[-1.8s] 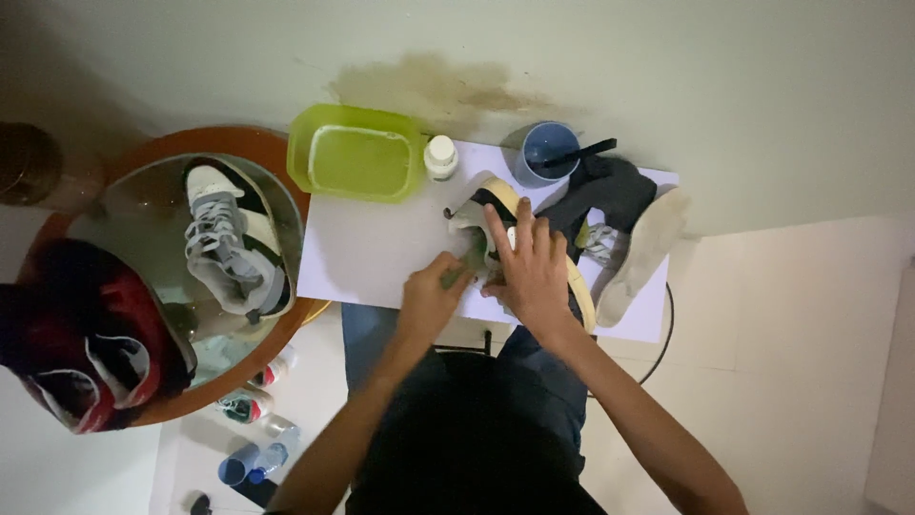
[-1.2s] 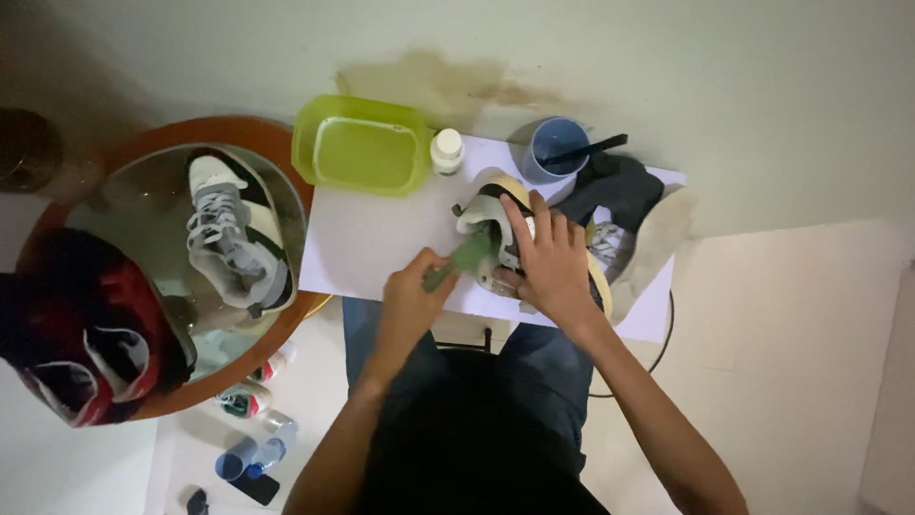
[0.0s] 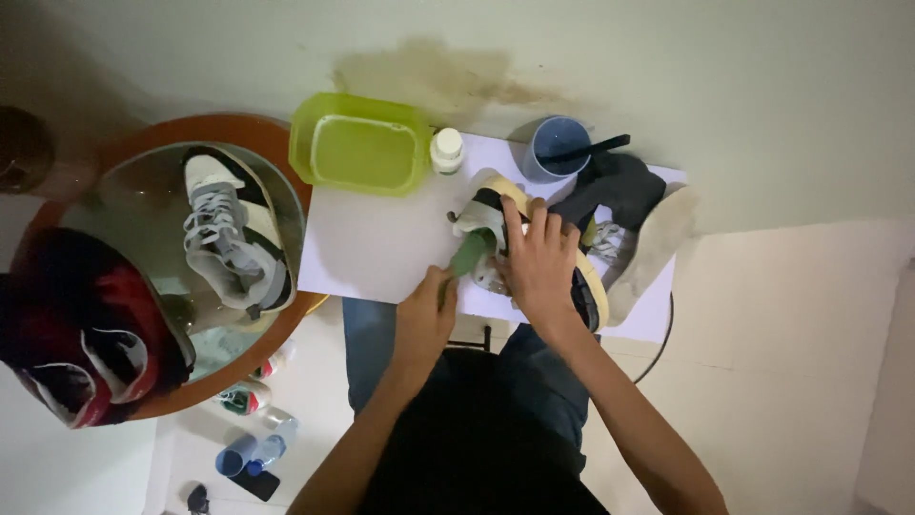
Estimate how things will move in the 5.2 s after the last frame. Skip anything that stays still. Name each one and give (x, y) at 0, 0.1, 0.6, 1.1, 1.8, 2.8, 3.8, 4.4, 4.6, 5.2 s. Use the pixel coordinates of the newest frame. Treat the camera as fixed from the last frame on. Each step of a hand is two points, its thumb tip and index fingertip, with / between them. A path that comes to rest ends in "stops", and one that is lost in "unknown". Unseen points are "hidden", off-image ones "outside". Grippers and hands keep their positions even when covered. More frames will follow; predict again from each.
green scrub brush: (459, 266) (467, 259) (476, 243) (428, 274) (477, 251) (477, 272) (465, 287) (367, 155) (360, 151) (382, 200)
left hand: (455, 281)/(455, 281) (462, 268)/(462, 264) (469, 260)/(471, 255) (426, 285)/(421, 276) (473, 265)/(476, 253) (474, 283)/(474, 282) (454, 293)/(452, 288) (352, 156)/(358, 150) (344, 158)/(347, 148) (367, 215)/(361, 224)
right hand: (496, 257)/(508, 199) (499, 248)/(504, 198) (499, 260)/(510, 195) (503, 258)/(521, 185) (501, 271)/(518, 189) (509, 236)/(511, 191) (504, 256)/(517, 187) (498, 266)/(514, 185) stops

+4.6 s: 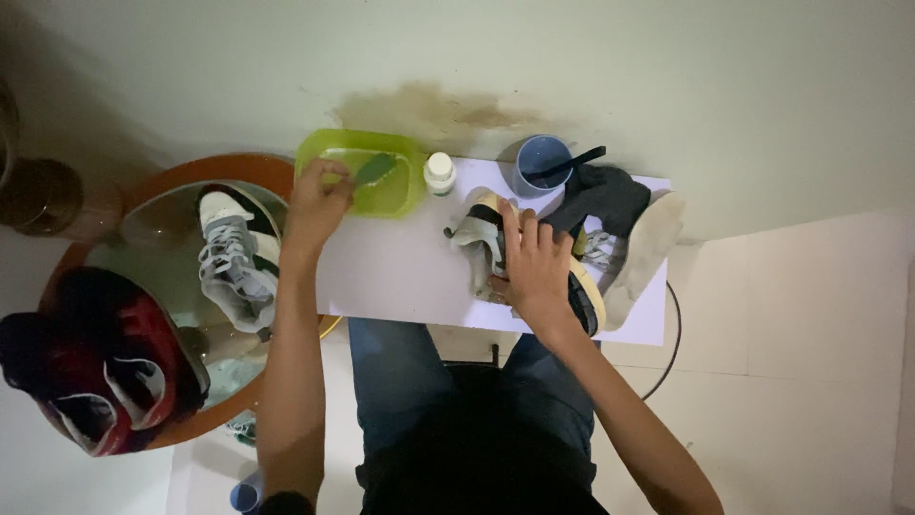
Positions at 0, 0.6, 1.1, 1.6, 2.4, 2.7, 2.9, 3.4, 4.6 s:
green scrub brush: (359, 177) (381, 220) (464, 276) (478, 264) (465, 315) (484, 268) (469, 317) (468, 320) (485, 274)
left hand: (345, 185)/(347, 175) (367, 235)/(362, 243) (448, 290)/(450, 283) (466, 281)/(469, 281) (454, 333)/(459, 332) (473, 290)/(480, 287) (460, 332)/(466, 333) (458, 335)/(463, 343) (474, 293)/(477, 283)
right hand: (494, 283)/(503, 201) (491, 280)/(503, 201) (493, 278)/(502, 201) (516, 232)/(504, 200) (500, 262)/(511, 200) (528, 228)/(507, 197) (513, 253)/(506, 200) (531, 233)/(500, 196) (527, 229)/(510, 199)

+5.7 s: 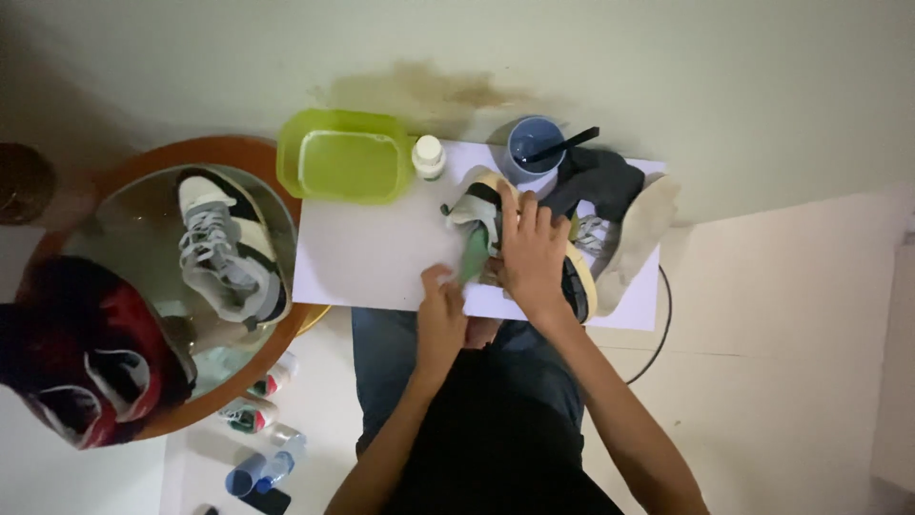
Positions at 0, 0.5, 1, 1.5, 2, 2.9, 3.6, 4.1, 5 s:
green scrub brush: (466, 270) (452, 263) (453, 259) (453, 256) (464, 240) (468, 238) (457, 251) (455, 250) (449, 256)
left hand: (450, 288)/(451, 274) (438, 283)/(436, 269) (434, 271)/(435, 261) (434, 270)/(435, 261) (452, 245)/(455, 228) (454, 247)/(452, 224) (442, 266)/(436, 241) (436, 267)/(420, 232) (431, 270)/(416, 232)
right hand: (524, 213)/(501, 178) (519, 222)/(498, 180) (495, 261)/(502, 185) (501, 257)/(508, 181) (505, 245)/(505, 183) (514, 234)/(504, 180) (502, 252)/(505, 180) (506, 260)/(509, 179) (496, 264)/(507, 183)

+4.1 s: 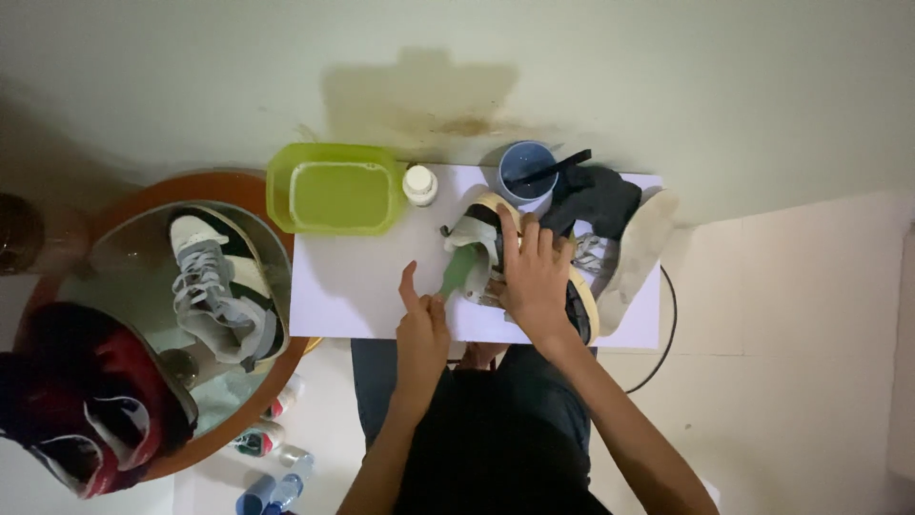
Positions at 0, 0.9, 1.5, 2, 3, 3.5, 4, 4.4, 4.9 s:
green scrub brush: (450, 282) (445, 288) (410, 309) (432, 313) (447, 290) (444, 290) (453, 306) (450, 285) (439, 289)
white, black and grey sneaker with yellowish sole: (522, 267) (519, 272) (519, 274) (516, 277) (498, 290) stops
left hand: (432, 301)/(415, 265) (427, 305)/(410, 265) (399, 319)/(404, 302) (426, 329)/(425, 305) (448, 296)/(448, 301) (442, 297)/(443, 287) (454, 314)/(453, 307) (447, 296)/(447, 295) (438, 295)/(441, 283)
right hand: (504, 285)/(502, 208) (494, 290)/(501, 212) (494, 299)/(488, 212) (494, 299)/(489, 218) (492, 263)/(470, 227) (490, 274)/(471, 223) (499, 254)/(470, 224) (490, 268)/(470, 224) (484, 279)/(470, 224)

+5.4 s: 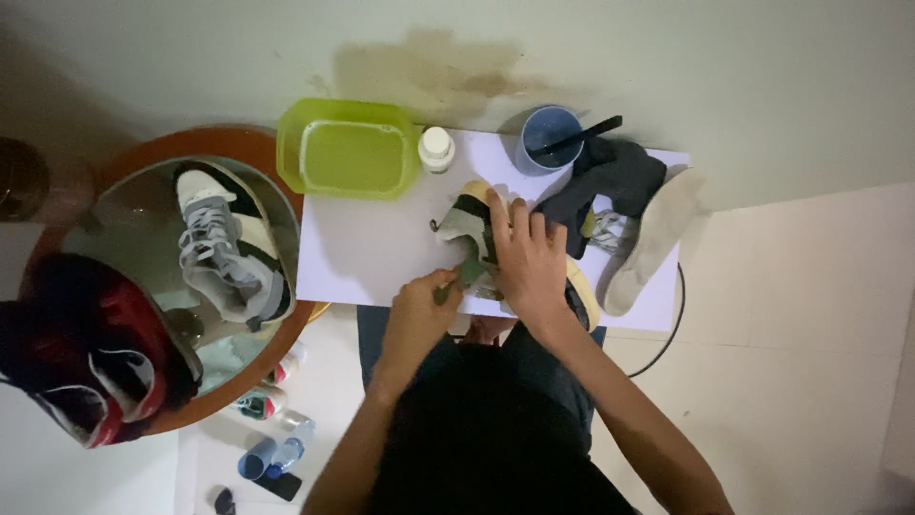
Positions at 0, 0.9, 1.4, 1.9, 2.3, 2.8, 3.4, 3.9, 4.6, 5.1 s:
green scrub brush: (460, 279) (453, 271) (449, 263) (455, 255) (467, 270) (454, 274) (416, 277) (410, 273) (349, 148) (353, 153)
left hand: (458, 285)/(455, 281) (448, 283)/(445, 286) (438, 275)/(439, 270) (446, 264)/(449, 257) (460, 278)/(463, 276) (446, 289)/(445, 287) (403, 289)/(401, 283) (394, 287)/(401, 276) (342, 151)/(342, 145) (335, 155)/(328, 150)
right hand: (506, 256)/(491, 192) (503, 251)/(491, 193) (508, 235)/(490, 189) (502, 238)/(492, 193) (498, 239)/(492, 192) (502, 242)/(492, 192) (498, 260)/(494, 193) (509, 248)/(493, 193) (513, 244)/(492, 191) (503, 261)/(492, 191)

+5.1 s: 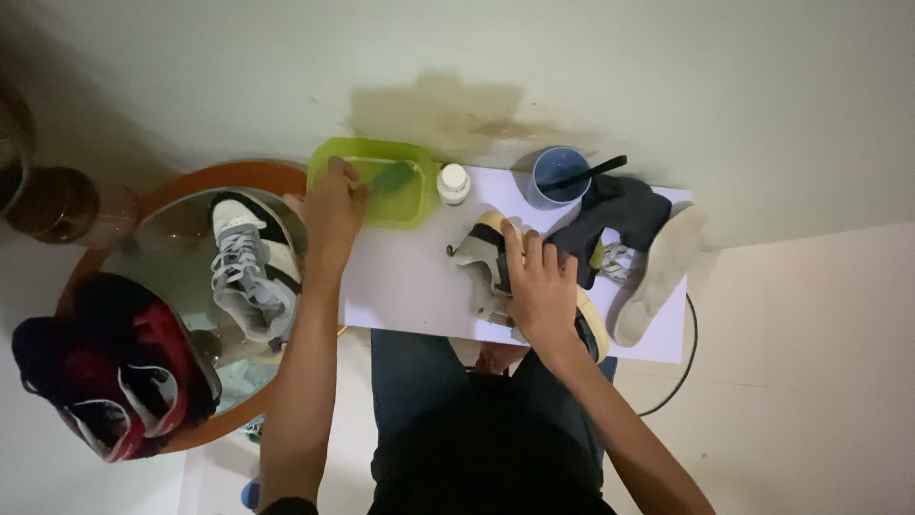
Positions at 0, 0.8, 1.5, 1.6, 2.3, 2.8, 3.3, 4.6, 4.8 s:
green scrub brush: (376, 185) (367, 201) (375, 214) (376, 214) (469, 282) (469, 285) (469, 275) (474, 280) (479, 293)
left hand: (359, 186)/(354, 182) (347, 222)/(333, 198) (360, 237)/(348, 219) (358, 239)/(348, 219) (462, 288)/(465, 275) (461, 291)/(460, 283) (462, 280)/(451, 277) (463, 286)/(458, 287) (471, 300)/(467, 305)
right hand: (515, 288)/(506, 221) (505, 296)/(507, 222) (506, 293)/(506, 221) (508, 289)/(506, 221) (515, 277)/(506, 220) (516, 263)/(509, 221) (522, 266)/(509, 220) (507, 284)/(509, 219) (506, 282)/(513, 218)

